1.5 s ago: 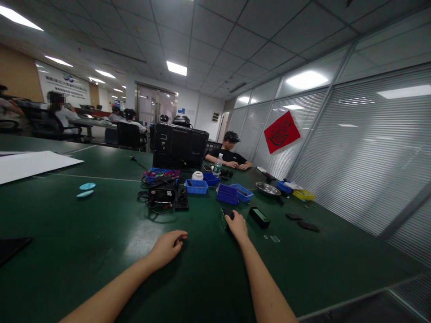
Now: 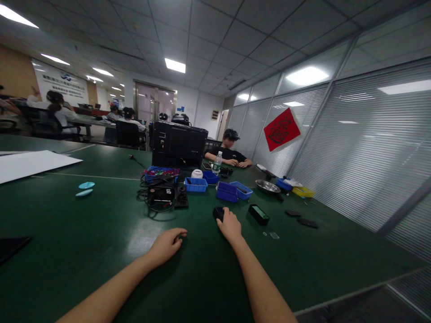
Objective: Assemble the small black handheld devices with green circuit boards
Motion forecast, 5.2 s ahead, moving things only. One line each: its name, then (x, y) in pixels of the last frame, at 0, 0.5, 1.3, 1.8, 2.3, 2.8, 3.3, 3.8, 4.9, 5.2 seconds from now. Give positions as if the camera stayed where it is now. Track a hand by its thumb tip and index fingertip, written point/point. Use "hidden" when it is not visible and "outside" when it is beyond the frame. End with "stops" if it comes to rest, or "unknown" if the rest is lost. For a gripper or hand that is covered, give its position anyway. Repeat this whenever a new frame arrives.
black handheld device casing: (219, 214) (215, 210) (200, 236) (197, 239) (197, 237) stops
green circuit board with screen: hidden hidden (220, 213) (222, 212) (222, 213) (222, 213) (224, 214) (226, 212) (200, 221) (199, 222)
left hand: (180, 241)/(188, 233) (179, 241)/(187, 227) (189, 246)/(194, 226) (189, 227)/(188, 232) (187, 245)/(191, 224) (188, 244)/(191, 225) stops
right hand: (218, 219)/(223, 209) (218, 209)/(218, 205) (224, 211)/(223, 210) (224, 214)/(225, 211) (223, 220)/(226, 210) (222, 215)/(226, 210) (229, 211)/(229, 214) (227, 216)/(233, 214) (208, 229)/(204, 220) (206, 230)/(203, 220)

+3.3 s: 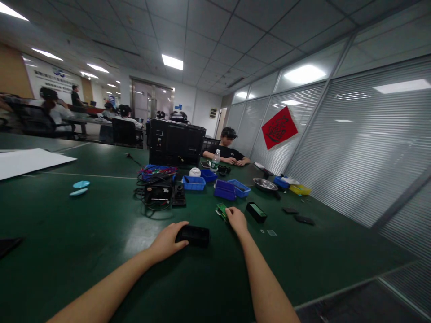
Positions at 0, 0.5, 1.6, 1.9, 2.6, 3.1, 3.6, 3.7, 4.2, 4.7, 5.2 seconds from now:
black handheld device casing: (194, 236) (194, 236) (193, 234) (193, 234) (194, 234) (194, 233) (192, 231) (192, 230) (198, 228) (195, 225) (193, 225)
green circuit board with screen: (222, 212) (224, 210) (198, 219) (196, 220) (195, 224) (194, 227) (192, 227) (192, 226) (198, 224) (195, 223) (193, 224)
left hand: (185, 243)/(188, 224) (185, 243)/(188, 223) (185, 241)/(186, 224) (185, 241)/(186, 225) (184, 241)/(185, 223) (184, 241)/(184, 217) (182, 236)/(184, 218) (178, 231)/(182, 223) (180, 238)/(190, 220) (186, 248)/(198, 235) (186, 248)/(196, 238)
right hand: (227, 209)/(227, 212) (225, 214)/(231, 212) (206, 228)/(202, 218) (204, 228)/(201, 219) (203, 232)/(198, 221) (201, 235)/(197, 222) (202, 227)/(200, 222) (202, 225)/(201, 221) (204, 217)/(205, 225) (197, 225)/(195, 222) (195, 228)/(196, 217)

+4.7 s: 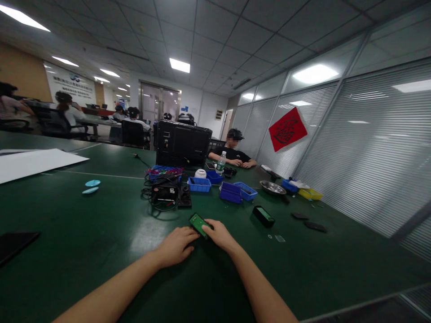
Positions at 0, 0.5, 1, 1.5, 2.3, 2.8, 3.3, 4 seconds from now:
black handheld device casing: (200, 227) (198, 227) (212, 218) (212, 218) (206, 228) (196, 230) (195, 227) (191, 229)
left hand: (192, 250)/(203, 238) (192, 250)/(202, 240) (192, 249)/(200, 240) (192, 249)/(200, 240) (191, 249)/(200, 237) (192, 243)/(193, 218) (193, 249)/(202, 233) (193, 246)/(198, 234)
right hand: (203, 227)/(201, 225) (201, 230)/(201, 219) (213, 224)/(219, 212) (213, 221)/(218, 217) (213, 217)/(211, 219) (204, 229)/(203, 220) (202, 231)/(200, 221) (216, 220)/(214, 217)

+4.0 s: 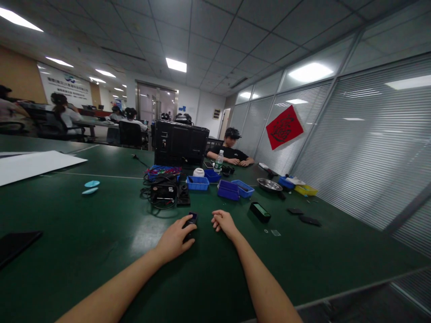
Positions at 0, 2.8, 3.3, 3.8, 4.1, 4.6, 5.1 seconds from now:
black handheld device casing: (191, 225) (100, 225) (104, 224) (124, 223) (136, 223) (141, 223) (147, 222)

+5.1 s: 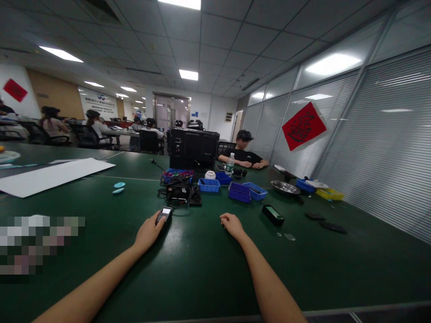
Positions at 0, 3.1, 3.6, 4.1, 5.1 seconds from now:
black handheld device casing: (163, 219) (162, 222) (162, 222) (162, 222) (210, 216)
right hand: (224, 220)/(220, 218) (223, 220)/(220, 219) (224, 220)/(220, 219) (224, 221)/(220, 219) (211, 221)/(218, 212)

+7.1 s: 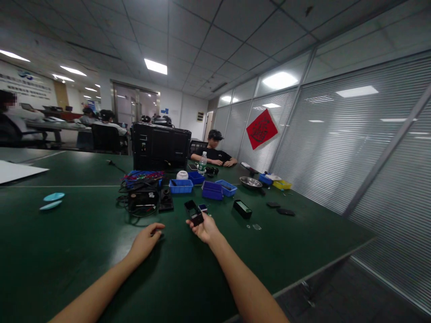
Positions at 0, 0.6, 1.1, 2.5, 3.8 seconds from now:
black handheld device casing: hidden (188, 216) (186, 223) (192, 222) (189, 230)
green circuit board with screen: (203, 209) (203, 209) (203, 212) (208, 212) (192, 214)
left hand: (161, 232)/(164, 228) (164, 233)/(168, 227) (184, 234)/(188, 230) (184, 240)/(191, 227) (181, 238)/(179, 213)

